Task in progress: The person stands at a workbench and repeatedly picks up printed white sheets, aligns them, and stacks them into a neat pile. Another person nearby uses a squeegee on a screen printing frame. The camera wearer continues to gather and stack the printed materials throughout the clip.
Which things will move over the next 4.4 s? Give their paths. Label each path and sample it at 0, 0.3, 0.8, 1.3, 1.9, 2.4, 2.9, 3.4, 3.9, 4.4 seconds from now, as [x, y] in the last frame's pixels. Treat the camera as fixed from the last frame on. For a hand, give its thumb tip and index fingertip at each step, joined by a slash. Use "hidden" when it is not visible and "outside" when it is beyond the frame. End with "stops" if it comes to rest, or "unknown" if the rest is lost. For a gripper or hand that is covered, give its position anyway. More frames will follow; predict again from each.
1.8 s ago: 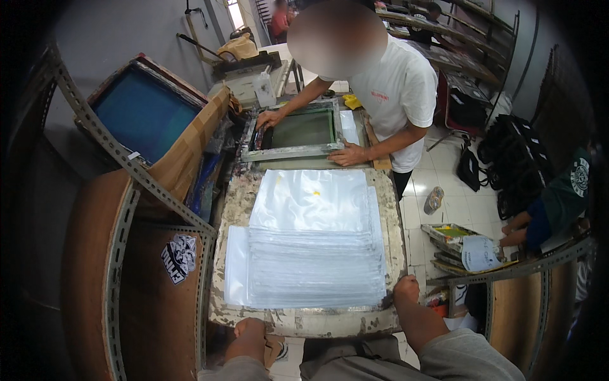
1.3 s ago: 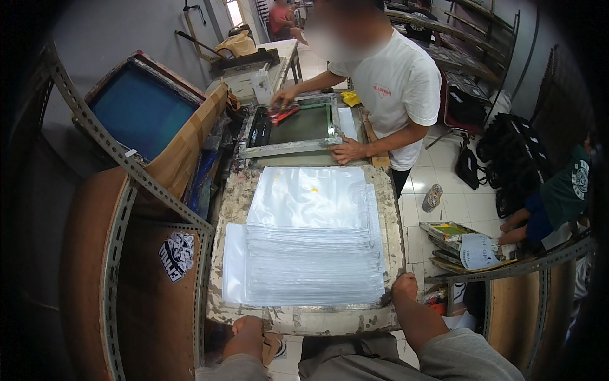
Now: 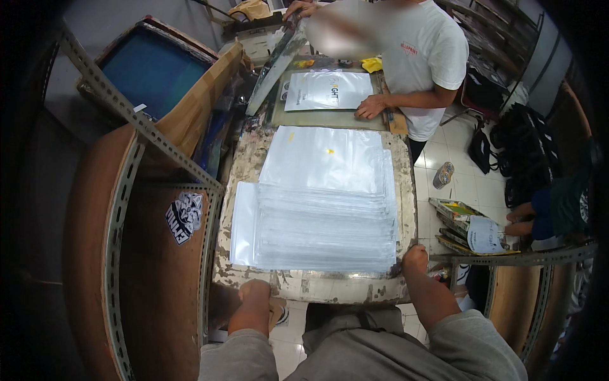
white plastic bag with black and yellow print: [328, 90] [328, 90] [328, 90] [328, 90] [328, 90] [369, 168] [382, 202] [379, 275] [316, 258] [131, 187]
left hand: [264, 300]/[261, 298] [264, 296]/[261, 297] [263, 294]/[263, 292] [262, 294]/[261, 290] [259, 295]/[258, 290] [251, 299]/[248, 302] [272, 287]/[277, 284] [311, 260]/[327, 255] [244, 245]/[255, 244] [42, 199]/[52, 185]
right hand: [424, 246]/[418, 253] [422, 243]/[417, 249] [420, 243]/[419, 246] [414, 242]/[415, 244] [421, 212]/[415, 207] [412, 179]/[403, 176] [404, 229]/[405, 219] [414, 309]/[413, 296] [386, 299]/[383, 292] [314, 273]/[312, 271]

